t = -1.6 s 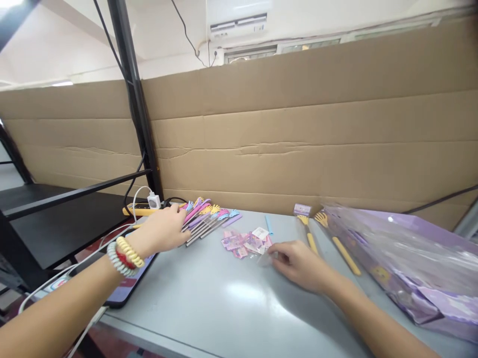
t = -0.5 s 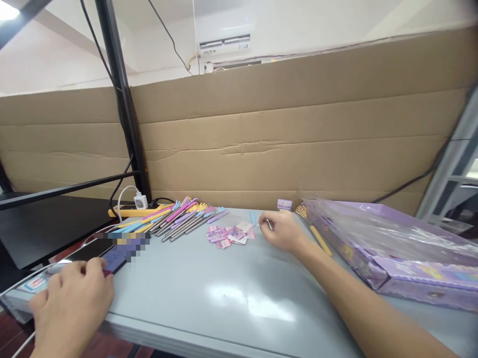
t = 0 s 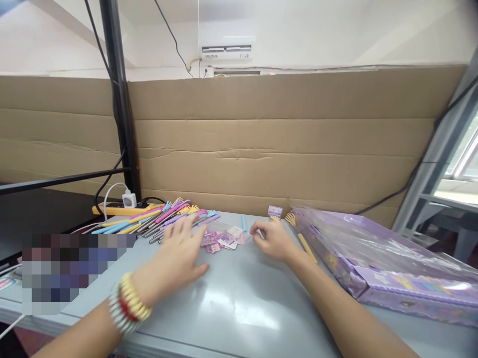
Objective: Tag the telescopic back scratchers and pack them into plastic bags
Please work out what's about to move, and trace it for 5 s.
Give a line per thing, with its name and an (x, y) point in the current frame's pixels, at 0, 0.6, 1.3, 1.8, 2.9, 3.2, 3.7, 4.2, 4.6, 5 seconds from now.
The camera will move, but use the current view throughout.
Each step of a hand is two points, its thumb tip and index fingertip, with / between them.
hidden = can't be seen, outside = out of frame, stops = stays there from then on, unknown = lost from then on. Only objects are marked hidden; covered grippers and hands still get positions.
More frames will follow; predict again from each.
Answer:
clear plastic bag: (249, 233) (244, 243) (239, 236) (234, 236) (242, 239) (240, 240) (247, 264) (251, 270) (252, 270) (253, 263)
left hand: (203, 260)/(207, 227) (226, 239)/(231, 241) (213, 228)/(220, 217) (223, 226)/(222, 214) (237, 244)/(238, 215) (230, 232)/(227, 202) (226, 225)/(230, 224) (230, 227)/(224, 220) (228, 224)/(219, 205) (235, 231)/(236, 236)
right hand: (259, 237)/(251, 238) (257, 249)/(255, 251) (266, 254)/(264, 253) (255, 258)/(258, 255) (253, 239)/(255, 244) (255, 242)/(256, 245) (252, 246)/(254, 248) (255, 244)/(259, 249) (255, 246)/(258, 251) (246, 240)/(249, 244)

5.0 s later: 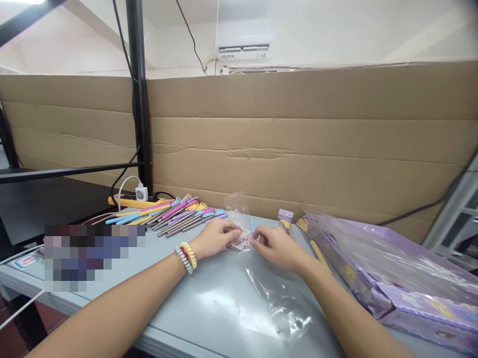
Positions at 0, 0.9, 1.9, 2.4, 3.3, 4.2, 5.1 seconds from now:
clear plastic bag: (261, 266) (239, 223) (329, 172) (399, 223) (427, 259) hidden hidden
left hand: (243, 232)/(243, 237) (228, 215)/(225, 211) (226, 206)/(222, 208) (230, 218)/(228, 214) (237, 224)/(235, 220) (255, 242)/(257, 226) (255, 245)/(259, 232)
right hand: (254, 241)/(256, 246) (255, 243)/(254, 243) (283, 212)/(292, 190) (342, 208)/(358, 206) (301, 203)/(325, 180) (216, 271)/(224, 220) (220, 265)/(220, 223)

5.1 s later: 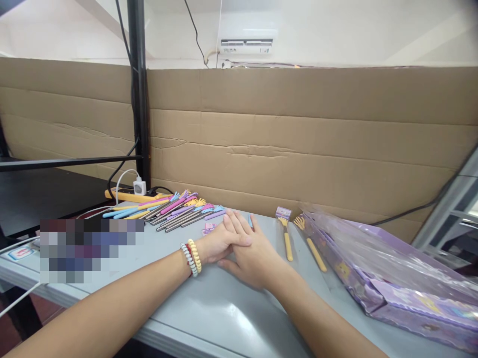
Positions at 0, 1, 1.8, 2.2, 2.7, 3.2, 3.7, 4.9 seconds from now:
left hand: (254, 241)/(259, 228) (250, 243)/(256, 231) (254, 242)/(253, 232) (220, 213)/(209, 220) (225, 241)/(219, 241) (225, 241)/(218, 241) (225, 243)/(218, 242) (229, 237)/(230, 227)
right hand: (219, 260)/(220, 219) (229, 254)/(220, 219) (231, 257)/(219, 222) (259, 236)/(255, 235) (266, 236)/(269, 244) (263, 242)/(266, 248) (261, 244)/(263, 250) (259, 246)/(261, 251)

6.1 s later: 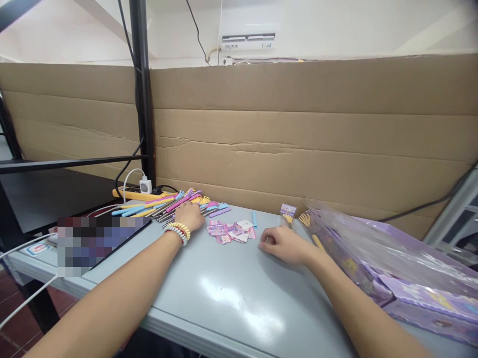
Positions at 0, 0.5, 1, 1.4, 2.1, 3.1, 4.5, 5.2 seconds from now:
pink telescopic back scratcher: hidden (203, 209) (210, 211) (225, 210) (241, 223) (244, 224) stops
left hand: (199, 216)/(196, 211) (200, 217)/(197, 214) (199, 215)/(200, 214) (216, 214)/(218, 214) (232, 223)/(230, 221) (238, 226)/(218, 227) (237, 227)/(220, 230) (238, 229)/(220, 231)
right hand: (263, 245)/(265, 249) (263, 245)/(265, 249) (263, 245)/(266, 249) (261, 241)/(263, 246) (263, 231)/(271, 241) (262, 226)/(271, 238) (268, 236)/(266, 239) (269, 238)/(263, 239)

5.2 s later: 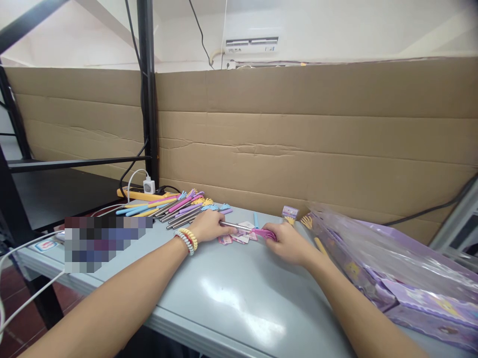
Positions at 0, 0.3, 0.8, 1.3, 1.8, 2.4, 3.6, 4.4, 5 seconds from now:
left hand: (239, 230)/(221, 232) (239, 231)/(222, 232) (239, 232)/(222, 232) (238, 230)/(224, 232) (236, 229)/(226, 230) (229, 225)/(230, 231) (236, 228)/(235, 236) (212, 211)/(206, 210) (213, 216)/(202, 212)

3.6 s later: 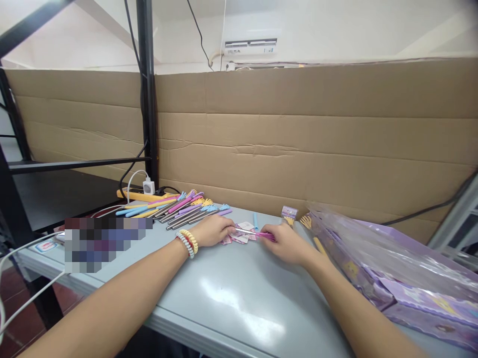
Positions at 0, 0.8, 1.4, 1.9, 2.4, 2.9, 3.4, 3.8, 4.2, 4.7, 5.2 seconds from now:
pink telescopic back scratcher: (245, 232) (242, 230) (241, 231) (241, 232) (241, 233) (242, 233) (241, 232) (242, 231) (247, 224) stops
left hand: (236, 228)/(234, 237) (211, 212)/(206, 211) (212, 217)/(202, 213) (203, 211)/(190, 205) (203, 211)/(191, 205) (204, 212)/(191, 205) (210, 201)/(203, 213) (213, 208)/(210, 211) (224, 212)/(213, 223) (221, 210)/(217, 219) (219, 209)/(217, 216)
right hand: (263, 237)/(263, 241) (262, 235)/(262, 241) (261, 235)/(261, 241) (262, 235)/(260, 240) (262, 235)/(260, 240) (262, 236)/(260, 241) (261, 235)/(260, 240) (263, 235)/(261, 239) (266, 229)/(263, 234) (268, 226)/(266, 230) (268, 226)/(266, 231)

